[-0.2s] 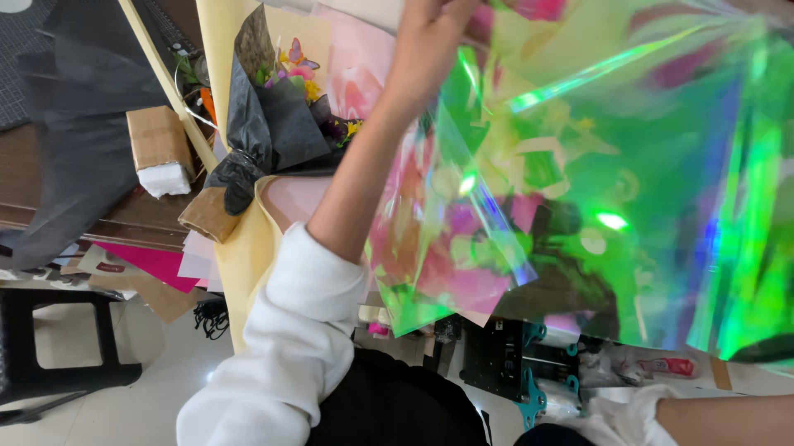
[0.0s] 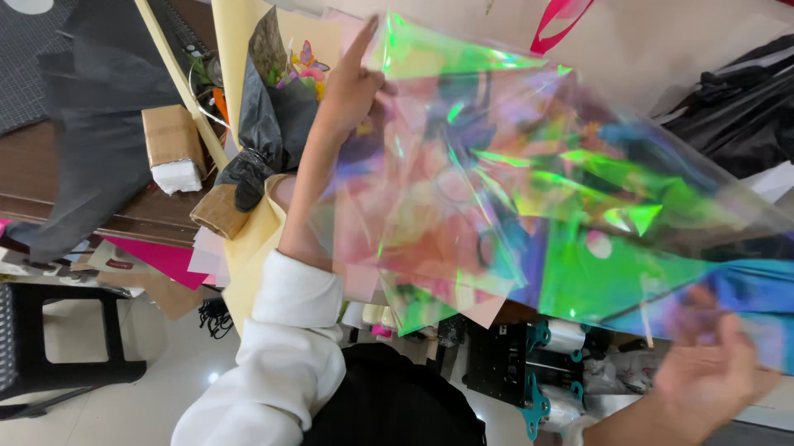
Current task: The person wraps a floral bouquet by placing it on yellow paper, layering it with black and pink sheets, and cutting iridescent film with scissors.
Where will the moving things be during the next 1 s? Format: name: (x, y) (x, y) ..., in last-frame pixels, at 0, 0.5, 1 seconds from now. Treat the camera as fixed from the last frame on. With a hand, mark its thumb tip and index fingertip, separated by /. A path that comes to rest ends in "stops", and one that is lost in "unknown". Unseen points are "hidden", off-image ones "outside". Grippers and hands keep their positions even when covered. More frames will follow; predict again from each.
iridescent film sheet: (571, 198) (501, 215) (572, 216)
left hand: (376, 88)/(379, 25) (377, 113)/(348, 72) (410, 64)/outside
right hand: (700, 360)/(678, 332) (627, 323)/(647, 315) (717, 425)/(742, 382)

